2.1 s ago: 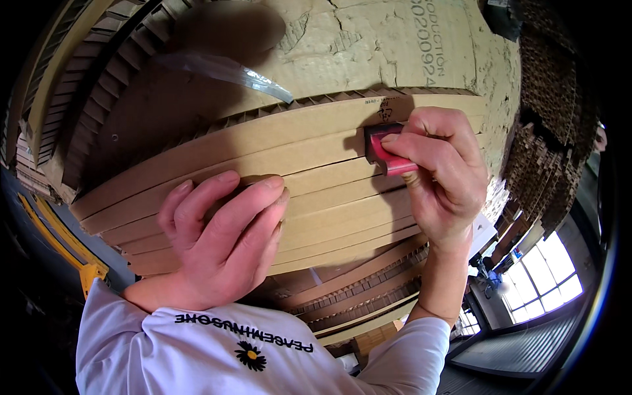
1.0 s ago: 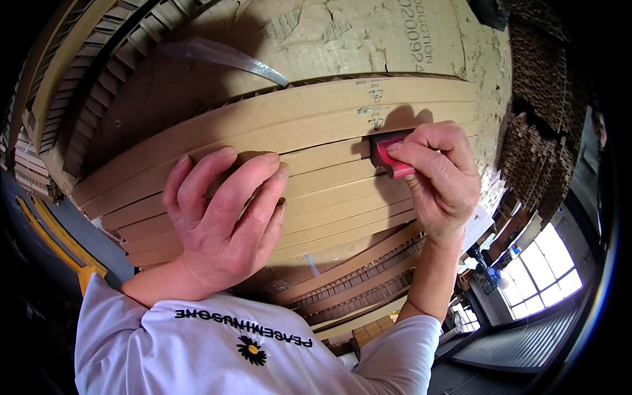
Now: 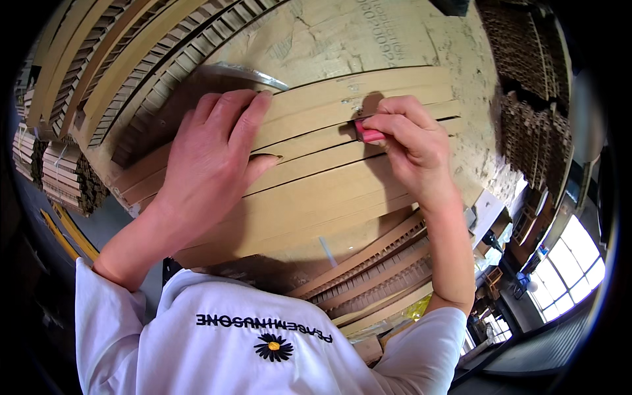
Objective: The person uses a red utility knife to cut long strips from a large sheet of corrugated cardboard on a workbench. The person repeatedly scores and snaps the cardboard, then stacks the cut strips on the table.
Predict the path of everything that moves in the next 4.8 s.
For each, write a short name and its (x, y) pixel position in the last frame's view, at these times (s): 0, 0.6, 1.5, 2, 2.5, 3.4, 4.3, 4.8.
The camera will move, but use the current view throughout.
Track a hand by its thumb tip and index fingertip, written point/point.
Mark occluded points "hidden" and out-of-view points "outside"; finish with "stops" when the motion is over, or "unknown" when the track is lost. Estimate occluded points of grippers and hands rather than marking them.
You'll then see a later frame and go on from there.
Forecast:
red and black hand stamp: (369, 130) (404, 148) (394, 141) (394, 142) (451, 191) (394, 166) (390, 165) (450, 169)
bunch of cardboard strips: (281, 139) (281, 139) (281, 139) (283, 138) (228, 35) hidden hidden hidden
bunch of cardboard strips: (301, 211) (301, 211) (301, 211) (301, 211) (301, 211) (301, 211) (319, 212) (324, 206)
left hand: (261, 161)/(268, 96) (251, 149)/(267, 85) (244, 183)/(274, 109) (242, 184)/(271, 107) (135, 131)/outside (297, 151)/(325, 129) (308, 194)/(318, 168) (299, 218)/(320, 181)
right hand: (373, 132)/(374, 124) (405, 156)/(407, 145) (396, 143)/(398, 135) (394, 144)/(396, 135) (451, 191)/(460, 186) (396, 170)/(396, 162) (389, 167)/(392, 160) (435, 175)/(448, 164)

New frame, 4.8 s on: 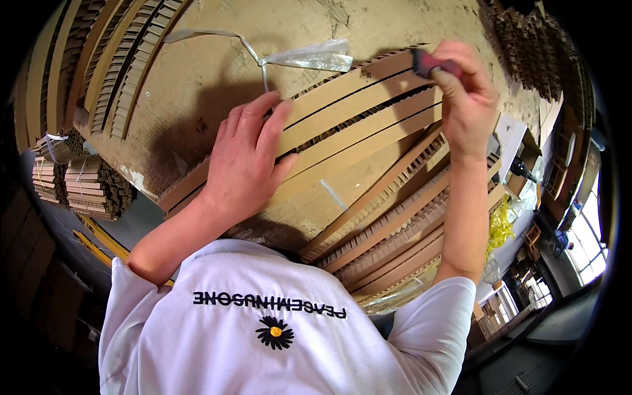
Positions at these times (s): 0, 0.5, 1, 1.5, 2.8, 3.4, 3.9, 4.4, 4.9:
red and black hand stamp: (433, 65) (384, 98) (379, 96) (377, 95) (385, 122) (383, 123) (424, 111) (395, 143) (392, 146)
left hand: (288, 156)/(293, 107) (283, 153)/(302, 115) (281, 152)/(302, 114) (293, 191)/(294, 159) (289, 171)/(303, 156) (302, 190)/(306, 153) (295, 185)/(303, 152) stops
right hand: (420, 77)/(427, 60) (387, 107)/(385, 92) (383, 100)/(379, 88) (382, 98)/(379, 89) (388, 127)/(384, 117) (384, 126)/(383, 116) (412, 122)/(416, 109) (398, 150)/(396, 139) (398, 146)/(396, 140)

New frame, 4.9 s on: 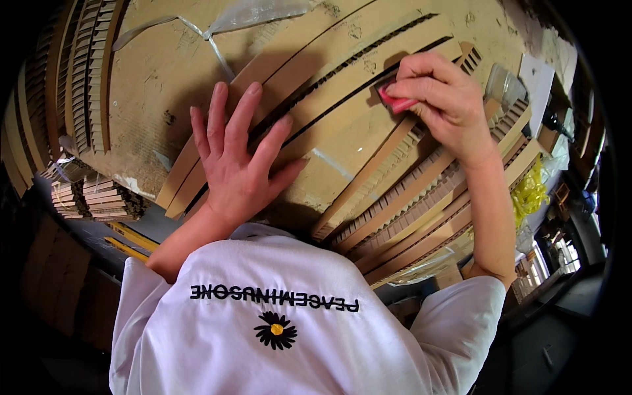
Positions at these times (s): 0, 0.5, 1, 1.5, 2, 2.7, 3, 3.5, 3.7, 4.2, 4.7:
red and black hand stamp: (395, 98) (398, 99) (461, 98) (411, 269) (425, 284) (330, 134) (398, 193) (381, 177) (394, 186) (378, 191) (381, 184)
bunch of cardboard strips: (284, 103) (284, 103) (270, 102) hidden hidden hidden hidden hidden hidden hidden hidden
large bunch of cardboard strips: (407, 202) (407, 202) (407, 202) (407, 202) (407, 202) (252, 98) (251, 78) (253, 81) (237, 90) (237, 130) (250, 122)
left hand: (289, 158)/(287, 121) (293, 184)/(253, 118) (264, 164)/(234, 111) unknown
right hand: (404, 97)/(397, 89) (416, 105)/(399, 95) (468, 115)/(480, 104) (419, 277)/(424, 265) (423, 294)/(436, 283) (357, 156)/(366, 122) (401, 197)/(404, 175) (387, 186)/(389, 172) (402, 193)/(403, 179) (389, 197)/(388, 182) (389, 194)/(388, 173)

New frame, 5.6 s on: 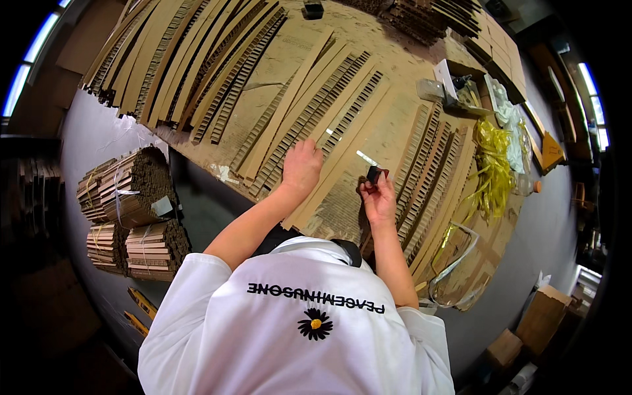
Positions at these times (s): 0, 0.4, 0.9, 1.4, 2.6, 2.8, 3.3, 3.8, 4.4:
red and black hand stamp: (375, 175) (370, 174) (367, 173) (364, 171) (359, 174) (362, 175) (362, 174) (363, 175) (362, 160)
large bunch of cardboard strips: (311, 123) (311, 125) (313, 127) (315, 127) (310, 128) (305, 127) (314, 134) stops
left hand: (315, 163)/(316, 156) (325, 166)/(323, 157) (309, 156)/(309, 151) (303, 148)/(301, 143) (275, 118)/(266, 104) (255, 105)/(250, 90) (274, 122)/(265, 116) (272, 124)/(269, 110) (265, 122)/(263, 103)
right hand: (383, 173)/(378, 171) (378, 173)/(372, 168) (374, 171)/(368, 167) (373, 171)/(366, 168) (371, 170)/(363, 167) (373, 172)/(365, 169) (374, 172)/(366, 170) (373, 172)/(365, 168) (369, 157)/(364, 153)

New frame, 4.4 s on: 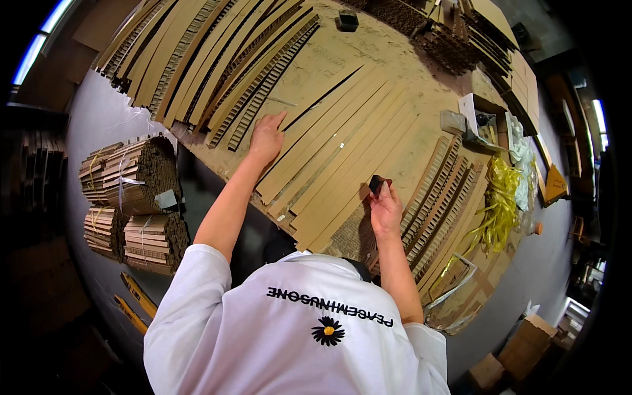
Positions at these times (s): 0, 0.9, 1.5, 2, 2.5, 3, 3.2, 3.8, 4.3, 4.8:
red and black hand stamp: (377, 185) (351, 189) (316, 92) (316, 91) (318, 93) (320, 92) (319, 92) (324, 80) (342, 91) (339, 93)
large bunch of cardboard strips: (331, 153) (314, 143) (312, 132) stops
left hand: (283, 132)/(282, 112) (292, 122)/(281, 111) (290, 127)/(287, 113) (289, 127)/(290, 117) (290, 127)/(290, 117) (289, 126)/(291, 117) (289, 126)/(290, 117) (293, 128)/(293, 116) stops
right hand: (384, 183)/(380, 178) (352, 184)/(348, 181) (318, 96)/(314, 88) (316, 95)/(314, 87) (320, 96)/(316, 88) (321, 98)/(316, 88) (320, 98)/(316, 88) (327, 80)/(320, 74) (344, 94)/(337, 86) (343, 96)/(334, 88)

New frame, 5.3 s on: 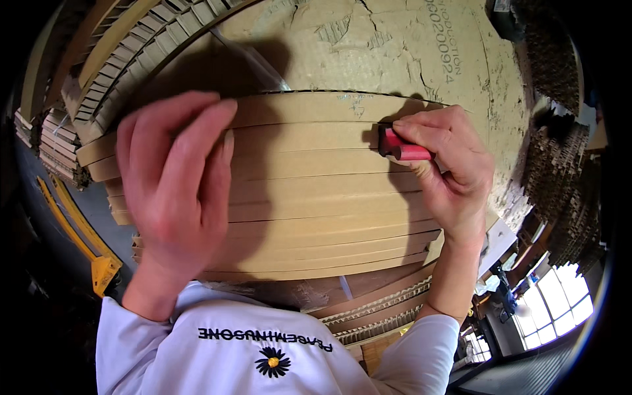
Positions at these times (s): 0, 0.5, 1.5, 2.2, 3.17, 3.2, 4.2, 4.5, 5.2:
red and black hand stamp: (401, 144) (395, 144) (474, 159) (409, 167) (409, 165) (409, 164) (433, 192) (426, 193) (447, 160)
long cardboard strip: (281, 86) (272, 95) hidden hidden hidden hidden hidden hidden hidden
long cardboard strip: (281, 108) (281, 108) (292, 123) (373, 24) (282, 32) stops
long cardboard strip: (281, 136) (281, 136) (281, 136) (281, 136) (310, 162) (310, 161) (335, 156) (326, 146) (326, 150)
left hand: (227, 139)/(237, 110) (242, 120)/(241, 97) (262, 126)/(261, 113) (207, 79)/(205, 9) (308, 159)/(305, 145) (308, 158)/(305, 145) (305, 159)/(307, 155) (300, 150)/(300, 144) (303, 147)/(300, 138)
right hand: (408, 153)/(403, 129) (400, 154)/(401, 131) (453, 172)/(475, 146) (404, 174)/(415, 156) (409, 167)/(414, 153) (410, 167)/(415, 153) (424, 199)/(439, 185) (423, 196)/(436, 185) (446, 163)/(451, 152)

